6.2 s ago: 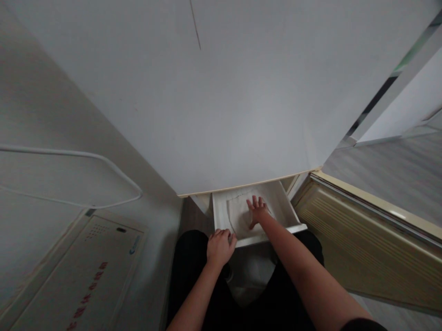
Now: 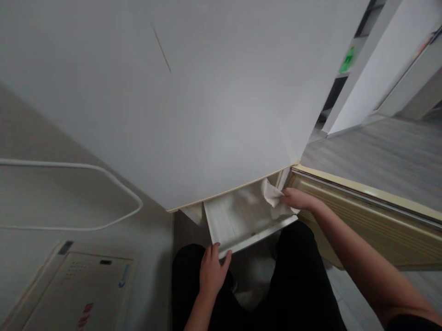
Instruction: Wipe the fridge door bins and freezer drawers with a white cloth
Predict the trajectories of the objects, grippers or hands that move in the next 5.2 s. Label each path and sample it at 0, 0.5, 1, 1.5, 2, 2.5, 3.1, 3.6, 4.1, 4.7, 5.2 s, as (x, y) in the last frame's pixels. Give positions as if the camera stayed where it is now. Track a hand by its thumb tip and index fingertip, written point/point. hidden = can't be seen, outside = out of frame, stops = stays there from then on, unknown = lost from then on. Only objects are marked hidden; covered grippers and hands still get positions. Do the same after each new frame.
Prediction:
white cloth: (275, 200) (261, 197) (262, 199) (266, 206) (259, 197) (251, 214) (238, 242) (234, 246) (230, 250) (278, 219) (282, 217)
left hand: (228, 252)/(221, 245) (227, 252)/(220, 244) (228, 252)/(220, 244) (228, 250)/(221, 244) (227, 251)/(221, 244) (228, 251)/(221, 242) (218, 258)/(213, 244) (227, 259)/(224, 246) (214, 256)/(214, 243) (219, 254)/(213, 245) (220, 253)/(215, 245)
right hand: (280, 201)/(278, 204) (261, 193)/(255, 188) (264, 196)/(258, 192) (273, 203)/(267, 200) (263, 196)/(258, 192) unknown

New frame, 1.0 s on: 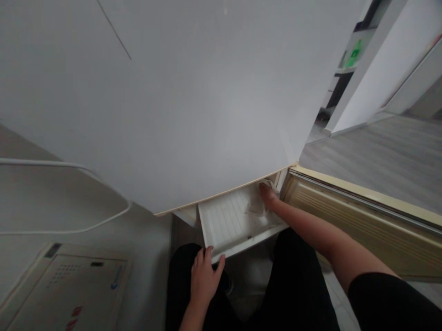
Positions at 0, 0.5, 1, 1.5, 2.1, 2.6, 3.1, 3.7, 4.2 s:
white cloth: (260, 201) (264, 208) (256, 199) (247, 217) (232, 246) (228, 250) (223, 255) (275, 224) (279, 222)
left hand: (220, 257)/(213, 248) (220, 255)/(214, 249) (220, 256)/(214, 248) (221, 256)/(214, 246) (210, 263)/(205, 249) (219, 264)/(217, 250) (206, 261)/(207, 247) (212, 259)/(207, 248) (212, 258)/(208, 248)
right hand: (262, 197)/(255, 193) (271, 205)/(264, 202) (260, 198)/(256, 194) unknown

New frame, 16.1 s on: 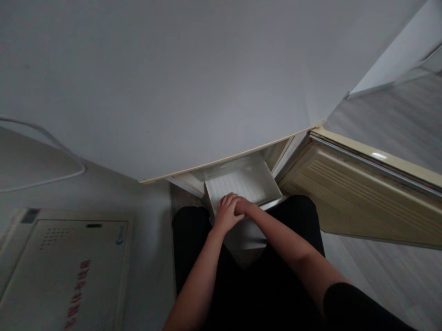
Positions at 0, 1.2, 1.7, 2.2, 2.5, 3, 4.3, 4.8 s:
white cloth: hidden (234, 207) (239, 196) (242, 190) (234, 189) (246, 183) (227, 189) (247, 182)
left hand: (241, 216)/(240, 206) (236, 210)/(235, 213) (257, 223)/(256, 219) (235, 229)/(235, 218) (238, 224)/(240, 215) (234, 226)/(239, 217) (226, 227)/(221, 212) (232, 223)/(224, 216)

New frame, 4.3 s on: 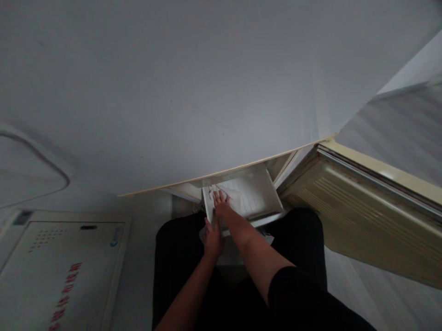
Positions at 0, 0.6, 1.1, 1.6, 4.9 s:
white cloth: (227, 196) (248, 190) (223, 201) (249, 188) (265, 212)
left hand: (221, 238)/(217, 220) (227, 235)/(220, 225) (212, 235)/(217, 233) (220, 226)/(215, 220) (228, 220)/(216, 215)
right hand: (214, 213)/(212, 198) (244, 206)/(253, 185) (219, 222)/(215, 206) (250, 200)/(255, 186) (265, 212)/(267, 212)

